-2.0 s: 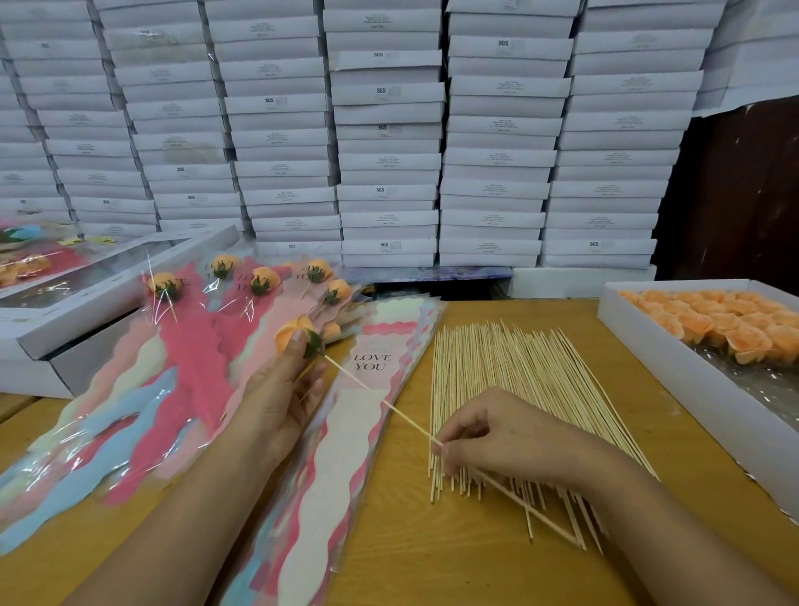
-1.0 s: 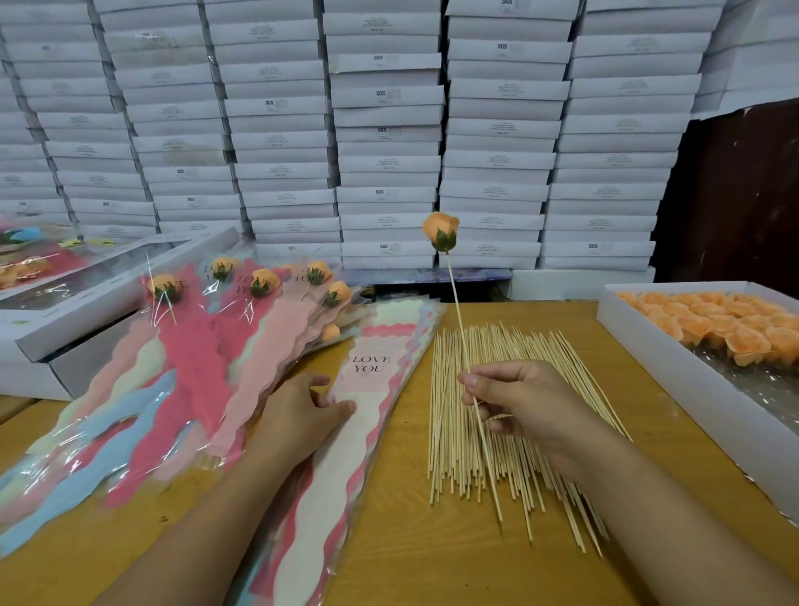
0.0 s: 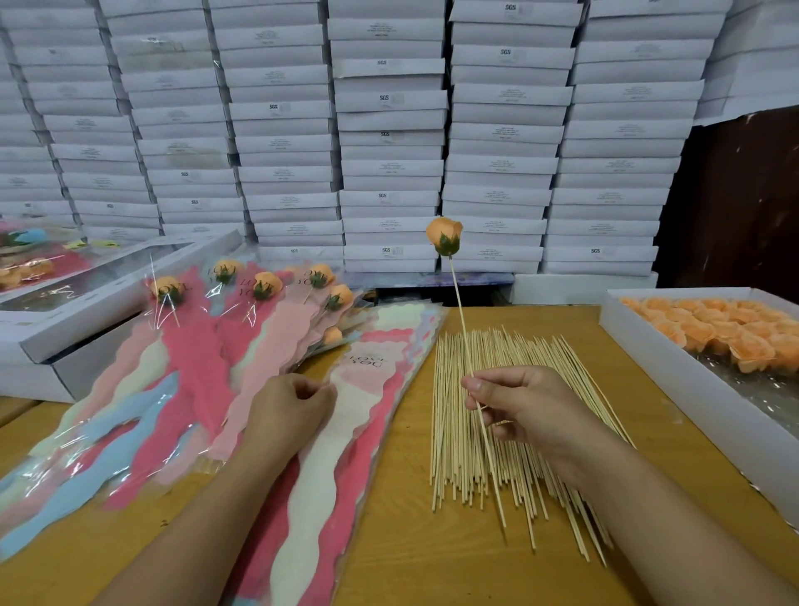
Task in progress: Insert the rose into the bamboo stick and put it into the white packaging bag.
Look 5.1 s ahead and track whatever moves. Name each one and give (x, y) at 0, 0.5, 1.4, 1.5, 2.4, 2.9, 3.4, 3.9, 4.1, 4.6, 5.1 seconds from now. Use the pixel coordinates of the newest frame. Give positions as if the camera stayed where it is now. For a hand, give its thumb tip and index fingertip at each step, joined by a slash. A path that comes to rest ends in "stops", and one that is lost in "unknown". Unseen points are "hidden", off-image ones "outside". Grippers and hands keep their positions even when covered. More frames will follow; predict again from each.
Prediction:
orange rose on bamboo stick: (444, 236) (421, 258) (385, 275) (394, 265) (412, 255) (399, 263) (425, 247) (404, 241) (409, 237) (468, 174) (489, 113)
white packaging bag: (322, 465) (398, 470) (394, 483) (397, 478) (409, 501) (398, 525) (396, 550) (366, 558) (362, 558) (360, 564) (358, 563)
left hand: (331, 386)/(336, 404) (385, 419)/(377, 403) (394, 422)/(381, 411) (387, 405)/(381, 409) (405, 444)/(414, 413) (381, 373)/(391, 363) (403, 402)/(403, 368) (395, 397)/(403, 397) (406, 410)/(398, 387) (419, 430)/(412, 385) (420, 432)/(413, 390)
right hand: (463, 382)/(460, 380) (446, 404)/(442, 396) (429, 423)/(426, 423) (433, 417)/(429, 417) (436, 412)/(427, 407) (441, 412)/(432, 411) (444, 400)/(438, 400) (432, 414)/(424, 406) (434, 407)/(427, 401) (452, 334)/(447, 328) (442, 295)/(439, 292)

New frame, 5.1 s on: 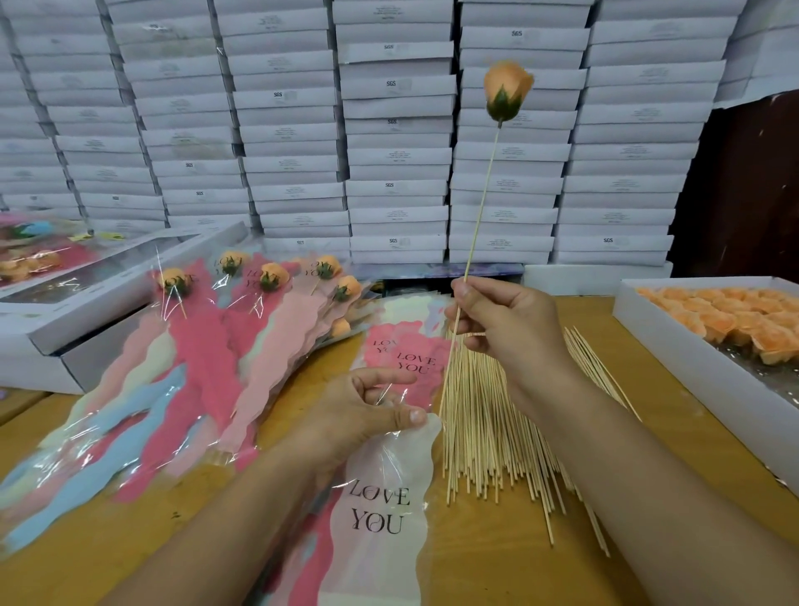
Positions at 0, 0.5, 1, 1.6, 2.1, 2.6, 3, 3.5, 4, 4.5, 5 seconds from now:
orange rose on bamboo stick: (506, 91) (472, 127) (441, 171) (500, 190) (522, 225) (536, 227) (463, 269) (486, 291) (447, 314) (470, 333) (432, 370)
white packaging bag: (372, 558) (372, 556) (381, 548) (392, 545) (380, 552) (374, 556) (373, 547) (359, 557) (364, 547) (357, 556) (359, 554)
left hand: (433, 425)/(425, 382) (423, 407)/(415, 374) (397, 367)/(403, 370) (429, 421)/(430, 412) (438, 436)/(432, 424) (443, 448)/(436, 437) (426, 417)/(423, 405) (430, 430)/(417, 420) (425, 415)/(425, 400) (433, 431)/(422, 416) (428, 430)/(435, 410)
right hand: (455, 284)/(451, 281) (443, 326)/(433, 321) (429, 361)/(422, 362) (433, 361)/(432, 357) (460, 332)/(477, 297) (487, 318)/(486, 281) (443, 352)/(421, 332) (471, 329)/(458, 302) (448, 348)/(422, 335) (487, 321)/(491, 314) (439, 364)/(429, 338)

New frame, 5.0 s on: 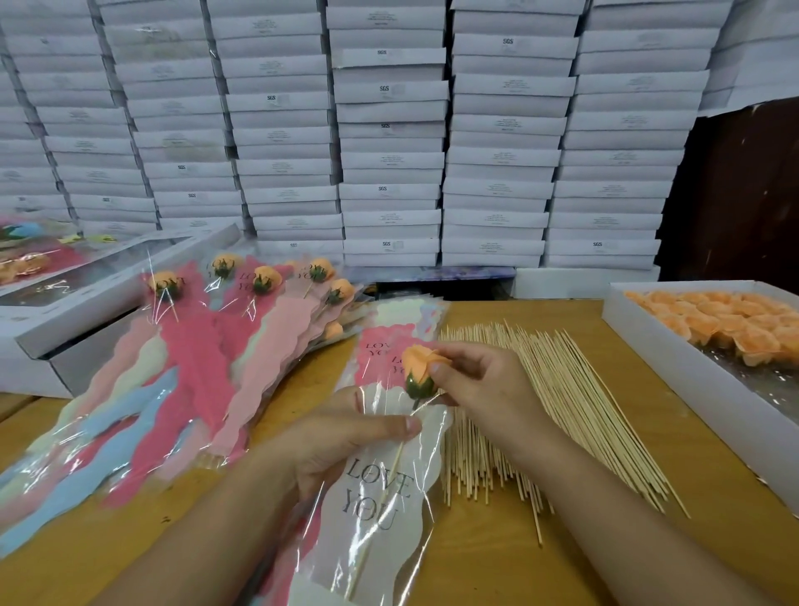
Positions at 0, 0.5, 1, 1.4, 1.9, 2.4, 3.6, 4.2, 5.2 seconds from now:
orange rose on bamboo stick: (423, 372) (408, 377) (391, 414) (386, 451) (374, 477) (377, 439) (438, 322) (490, 270) (565, 241)
white packaging bag: (351, 556) (349, 557) (349, 557) (340, 562) (315, 563) (360, 553) (389, 477) (415, 415) (473, 345)
left hand: (419, 432)/(427, 412) (420, 412)/(427, 414) (423, 398)/(420, 416) (405, 397)/(410, 412) (403, 384)/(420, 397) (368, 349)/(393, 352) (424, 404)/(422, 408) (432, 434)/(428, 441) (424, 428)/(421, 439)
right hand: (430, 367)/(421, 341) (421, 366)/(407, 368) (417, 374)/(398, 391) (399, 384)/(378, 404) (384, 416)/(376, 446) (389, 394)/(403, 378) (413, 383)/(412, 385) (433, 367)/(426, 365) (465, 356)/(456, 355)

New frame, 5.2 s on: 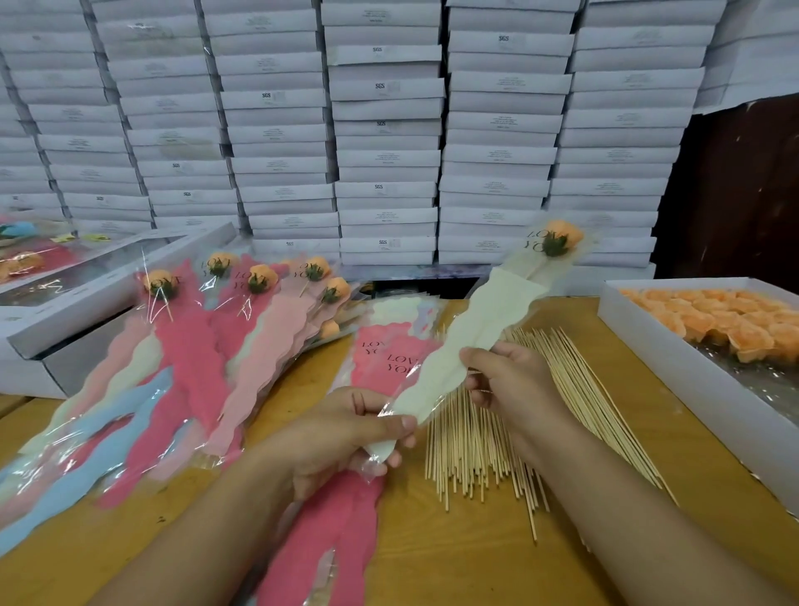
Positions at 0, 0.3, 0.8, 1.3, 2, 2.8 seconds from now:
orange rose on bamboo stick: (559, 239) (498, 172) (245, 245) (239, 251) stops
white packaging bag: (468, 344) (433, 293) (268, 312) (245, 325) (243, 336) (243, 336)
pink packaging bag: (346, 497) (346, 497) (346, 497) (346, 497) (357, 468) (331, 498)
left hand: (420, 426)/(416, 437) (399, 399)/(395, 405) (298, 348)/(297, 357) (252, 361)/(217, 342) (354, 373)/(358, 338) (391, 437)/(390, 377)
right hand: (461, 354)/(452, 353) (452, 329)/(438, 340) (453, 339)/(438, 339) (457, 341)/(440, 339) (459, 356)/(448, 339) (465, 361)/(454, 341)

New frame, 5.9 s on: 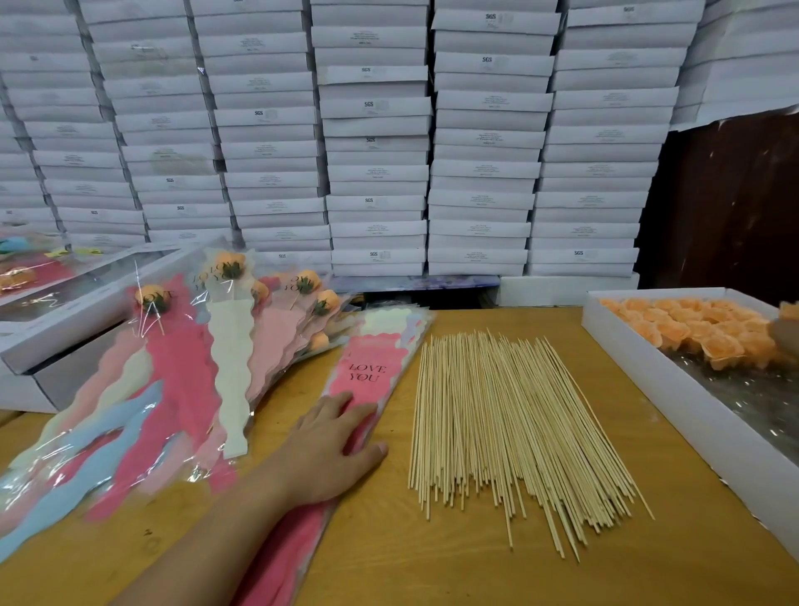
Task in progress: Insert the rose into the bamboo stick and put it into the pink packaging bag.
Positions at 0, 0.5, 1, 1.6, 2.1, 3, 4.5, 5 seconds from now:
orange rose head: hidden (459, 353) (389, 391) (365, 377) (344, 366) (305, 353) (310, 356) (311, 355)
bamboo stick: hidden hidden hidden hidden (486, 390) (468, 403) (460, 413) (460, 404)

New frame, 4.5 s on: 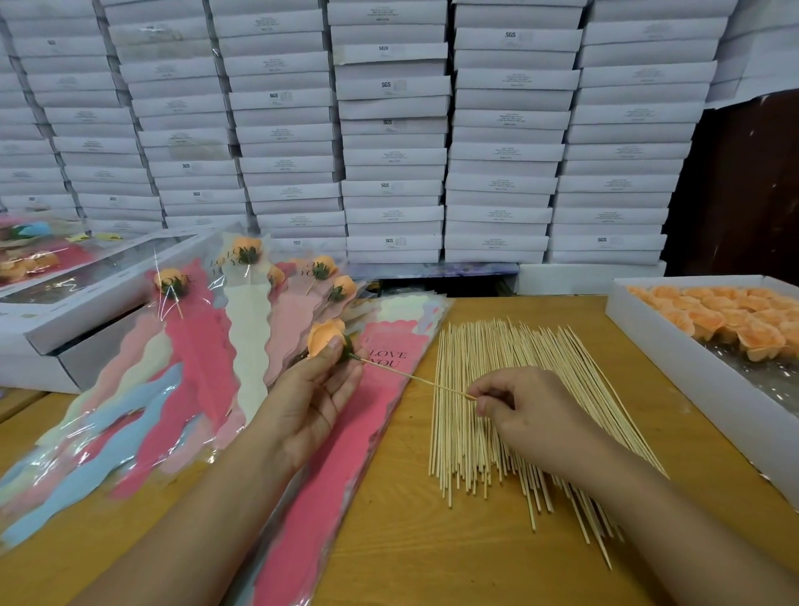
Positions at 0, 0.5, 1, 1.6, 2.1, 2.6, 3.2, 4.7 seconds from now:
pink packaging bag: (341, 456) (341, 456) (341, 456) (341, 456) (341, 456) (341, 456) (337, 459) (433, 485)
orange rose head: (328, 340) (329, 339) (320, 338) (320, 338) (322, 335) (333, 289) (431, 187) (480, 234)
bamboo stick: (482, 400) (483, 391) (483, 396) (488, 388) (485, 393) (477, 378) (521, 364) (488, 406)
left hand: (342, 344)/(351, 336) (342, 345)/(352, 335) (334, 340)/(347, 333) (334, 341)/(346, 333) (335, 339)/(346, 332) (331, 330)/(346, 330) (364, 399)/(326, 370) (428, 431)/(433, 416)
right hand: (475, 398)/(457, 390) (472, 387)/(465, 399) (461, 395)/(460, 377) (474, 384)/(478, 394) (476, 385)/(474, 406) (475, 374)/(467, 390) (505, 347)/(487, 341) (476, 378)/(459, 379)

